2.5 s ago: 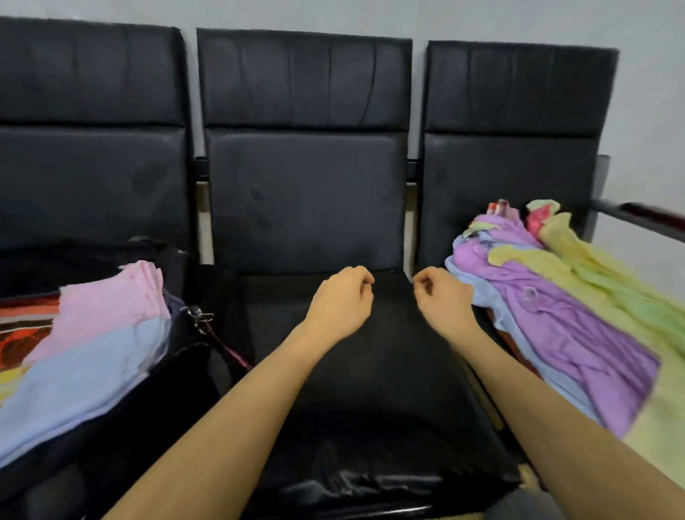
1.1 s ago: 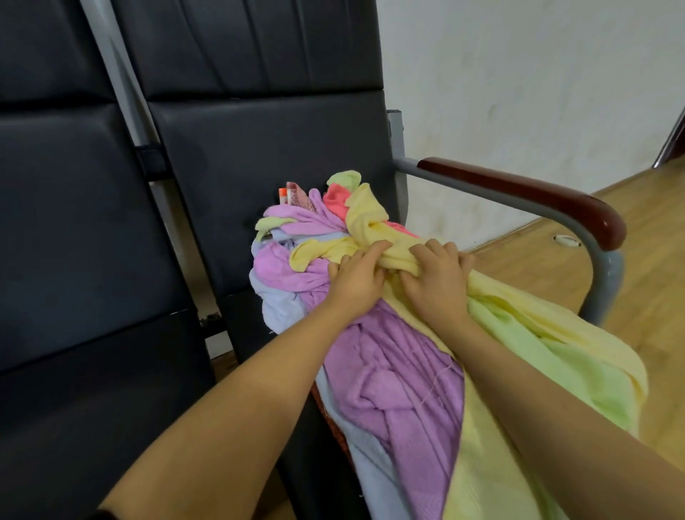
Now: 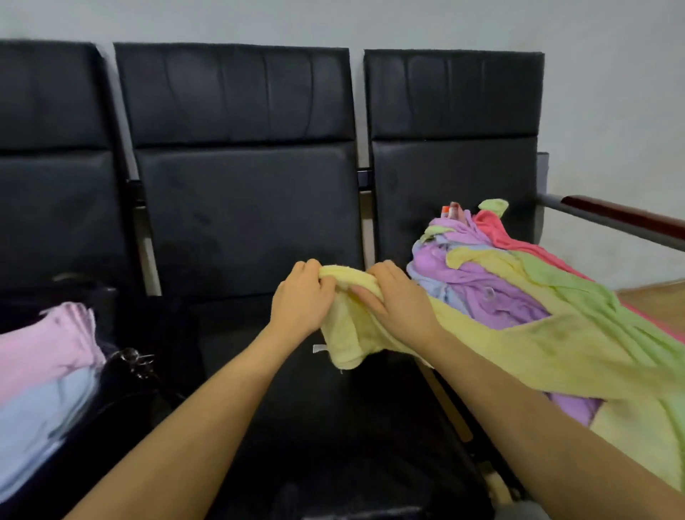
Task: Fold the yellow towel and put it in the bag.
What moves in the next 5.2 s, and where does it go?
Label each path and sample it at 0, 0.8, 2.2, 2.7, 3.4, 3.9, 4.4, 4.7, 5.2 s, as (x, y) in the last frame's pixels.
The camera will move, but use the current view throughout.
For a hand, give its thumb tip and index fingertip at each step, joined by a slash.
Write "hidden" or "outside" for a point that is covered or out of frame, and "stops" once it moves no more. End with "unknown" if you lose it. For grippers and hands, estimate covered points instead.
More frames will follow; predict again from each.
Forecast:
yellow towel: (482, 341) (434, 378) (404, 396) (398, 403) (298, 349) (261, 325) (281, 293) (282, 277) (282, 282)
left hand: (323, 273)/(320, 285) (351, 391)/(335, 377) (267, 367)/(266, 369) (267, 329)/(270, 319) (221, 203)/(231, 179) (180, 177)/(205, 154) (153, 153)/(178, 137) (170, 168)/(189, 146) (132, 162)/(128, 128)
right hand: (349, 284)/(364, 280) (348, 378)/(357, 351) (350, 365)/(341, 351) (333, 345)/(343, 368) (346, 196)/(343, 222) (350, 153)/(360, 171) (407, 166)/(406, 129) (404, 177)/(413, 128) (421, 156)/(425, 119)

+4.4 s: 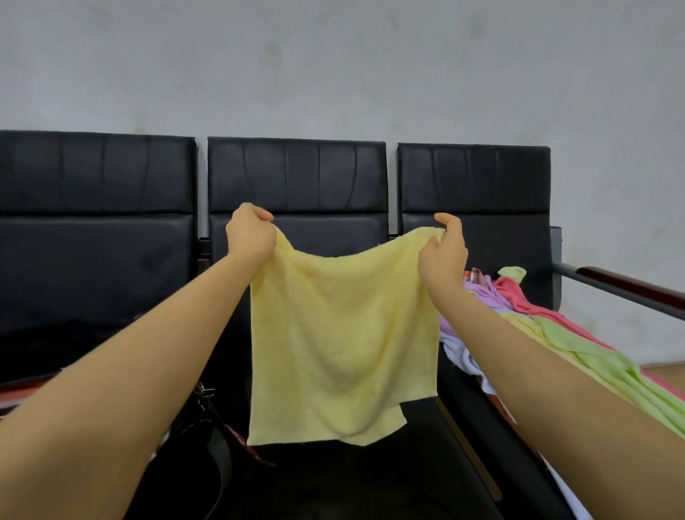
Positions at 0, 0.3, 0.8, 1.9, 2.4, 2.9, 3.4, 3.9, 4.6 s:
yellow towel: (345, 338) (346, 325) (346, 329) (337, 326) (337, 336) (333, 326) (339, 354) (331, 298) (348, 397)
left hand: (251, 227)/(267, 215) (260, 237)/(274, 222) (236, 233)/(234, 209) (221, 228)/(233, 229) (217, 243)/(237, 239) (212, 234)/(213, 227) (242, 291)/(244, 269) (254, 242)/(258, 224) (235, 362)/(247, 367)
right hand: (439, 243)/(439, 216) (437, 252)/(444, 215) (451, 237)/(453, 209) (461, 234)/(449, 228) (451, 244)/(440, 249) (450, 233)/(436, 230) (425, 282)/(412, 275) (416, 245)/(407, 232) (441, 339)/(431, 345)

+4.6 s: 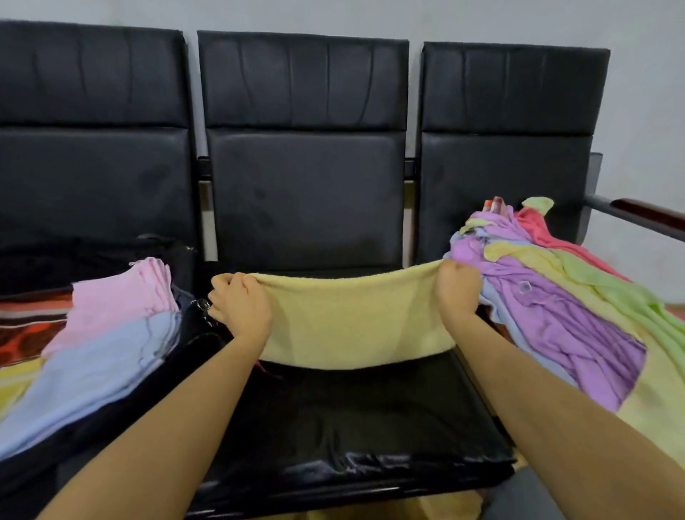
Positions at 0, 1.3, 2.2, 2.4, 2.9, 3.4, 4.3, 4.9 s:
yellow towel: (353, 319) (349, 344) (362, 348) (344, 352) (347, 357) (359, 356) stops
left hand: (238, 281)/(251, 287) (275, 317)/(260, 293) (285, 332)/(290, 305) (271, 347)/(276, 324) (322, 310)/(327, 291) (330, 326)/(335, 320) (329, 331)/(316, 316) (330, 347)/(327, 326)
right hand: (454, 266)/(443, 272) (378, 303)/(379, 285) (356, 347)/(356, 320) (326, 356)/(329, 330) (379, 334)/(377, 337) (383, 332)/(390, 323) (382, 328)/(388, 323) (380, 336)/(398, 342)

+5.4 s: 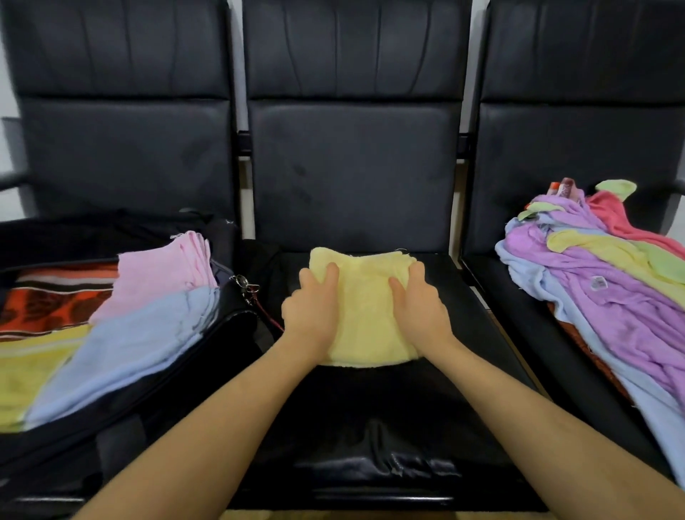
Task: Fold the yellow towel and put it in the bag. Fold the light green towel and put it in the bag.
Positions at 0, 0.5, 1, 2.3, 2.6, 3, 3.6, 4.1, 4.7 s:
yellow towel: (362, 308) (226, 257) (161, 262) (146, 273) (153, 273) stops
light green towel: (664, 263) (664, 263) (664, 263) (664, 263) (664, 263) (664, 263) (664, 263) outside outside
left hand: (316, 296)/(323, 261) (164, 251)/(177, 207) (112, 259)/(115, 224) (164, 255)/(174, 243) (271, 247)/(283, 244) (476, 268)/(491, 271) (670, 278)/(672, 275) (669, 284)/outside (600, 228)/(618, 230)
right hand: (392, 275)/(403, 271) (238, 211)/(253, 205) (161, 226)/(182, 215) (219, 240)/(222, 222) (336, 247)/(330, 245) (544, 276)/(534, 270) outside outside (665, 267)/(643, 255)

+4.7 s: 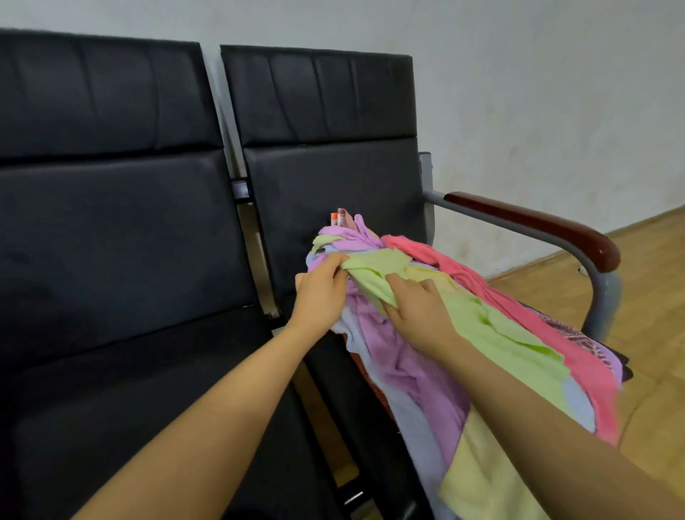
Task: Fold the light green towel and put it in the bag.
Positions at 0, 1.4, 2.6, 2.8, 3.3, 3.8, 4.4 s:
light green towel: (476, 322) (129, 472) (69, 487) (49, 499) outside outside outside
left hand: (340, 267)/(355, 265) (61, 480)/(91, 442) (40, 453)/(51, 426) (25, 458)/(46, 445) (51, 401)/(56, 361) (45, 398)/(64, 377) outside
right hand: (383, 298)/(383, 281) (186, 438)/(196, 408) (184, 414)/(219, 394) (190, 400)/(197, 404) (79, 360)/(78, 367) (68, 412)/(79, 401) (119, 349)/(147, 377)

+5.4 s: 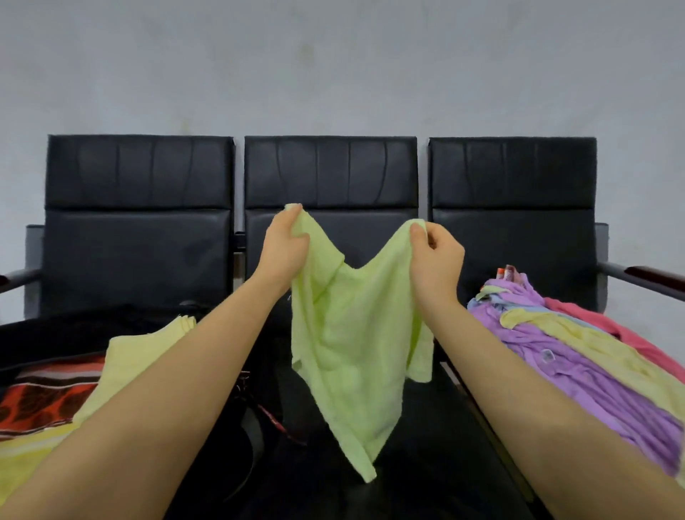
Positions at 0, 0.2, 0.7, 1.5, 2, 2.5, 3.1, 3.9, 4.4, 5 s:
light green towel: (359, 332) (369, 336) (358, 359) (357, 368) (361, 378) (345, 346) (364, 320) (363, 317) (363, 337) (358, 335)
left hand: (298, 239)/(298, 200) (301, 240)/(307, 190) (348, 247)/(372, 228) (337, 291)/(353, 273) (354, 273)/(364, 272) (309, 241)/(305, 211) (253, 209)/(267, 200) (253, 214)/(261, 203) (243, 236)/(257, 217) (249, 239)/(261, 242)
right hand: (418, 228)/(409, 241) (437, 221)/(430, 231) (368, 268)/(353, 263) (384, 270)/(373, 238) (370, 270)/(370, 294) (402, 230)/(398, 253) (475, 219)/(473, 215) (486, 229)/(479, 204) (479, 234)/(480, 212) (491, 249)/(479, 244)

